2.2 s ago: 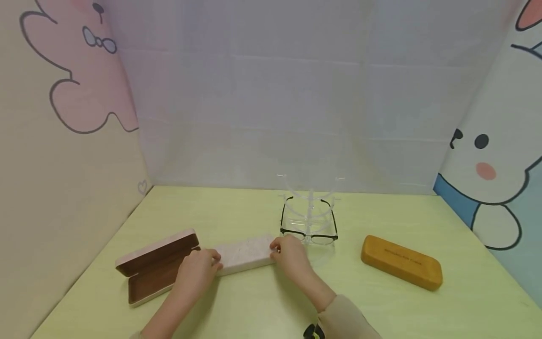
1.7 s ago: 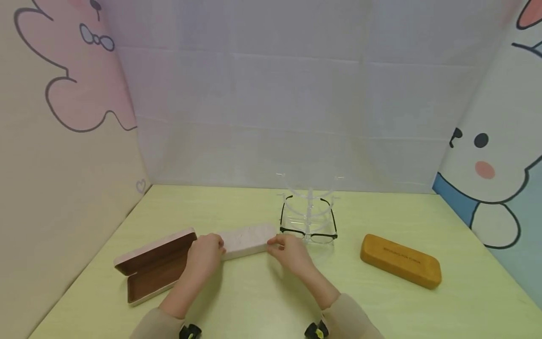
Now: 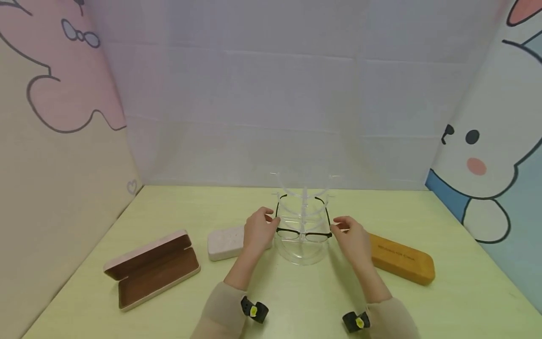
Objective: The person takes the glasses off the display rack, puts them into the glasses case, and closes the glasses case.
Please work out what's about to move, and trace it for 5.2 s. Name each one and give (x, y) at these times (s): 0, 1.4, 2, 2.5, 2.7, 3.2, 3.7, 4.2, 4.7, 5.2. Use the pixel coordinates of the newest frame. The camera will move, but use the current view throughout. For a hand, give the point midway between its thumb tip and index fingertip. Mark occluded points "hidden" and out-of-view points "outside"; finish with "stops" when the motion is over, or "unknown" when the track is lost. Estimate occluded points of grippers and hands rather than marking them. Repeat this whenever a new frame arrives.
black half-rim eyeglasses: (303, 234) (303, 237) (301, 237) (300, 238) (300, 238) (302, 240) (302, 221) (304, 215) (301, 214) (299, 213)
left hand: (275, 216) (272, 219) (270, 213) (268, 215) (267, 220) (263, 219) (266, 200) (264, 195) (263, 192) (263, 190)
right hand: (332, 222) (330, 224) (331, 222) (333, 221) (334, 220) (341, 218) (343, 205) (341, 207) (338, 208) (332, 214)

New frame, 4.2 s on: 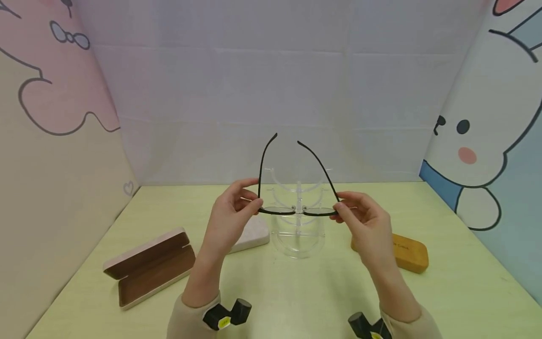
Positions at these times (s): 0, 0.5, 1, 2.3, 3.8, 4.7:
black half-rim eyeglasses: (299, 211) (297, 210) (294, 209) (296, 208) (277, 217) (223, 247)
left hand: (259, 192) (259, 190) (258, 188) (267, 204) (243, 208) (191, 241)
right hand: (336, 201) (333, 203) (326, 209) (333, 205) (308, 214) (251, 243)

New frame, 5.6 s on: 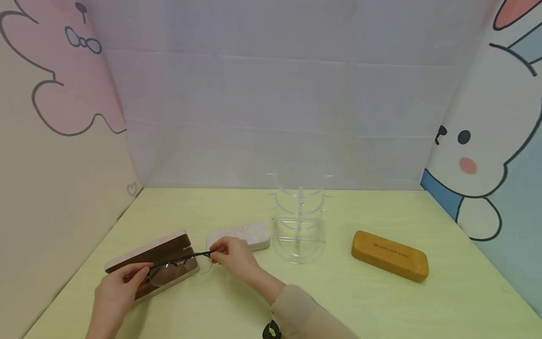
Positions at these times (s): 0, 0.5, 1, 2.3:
black half-rim eyeglasses: (179, 266) (167, 273) (161, 272) (160, 274)
left hand: (148, 267) (133, 275) (125, 276) unknown
right hand: (209, 253) (195, 257) (188, 254) (189, 233)

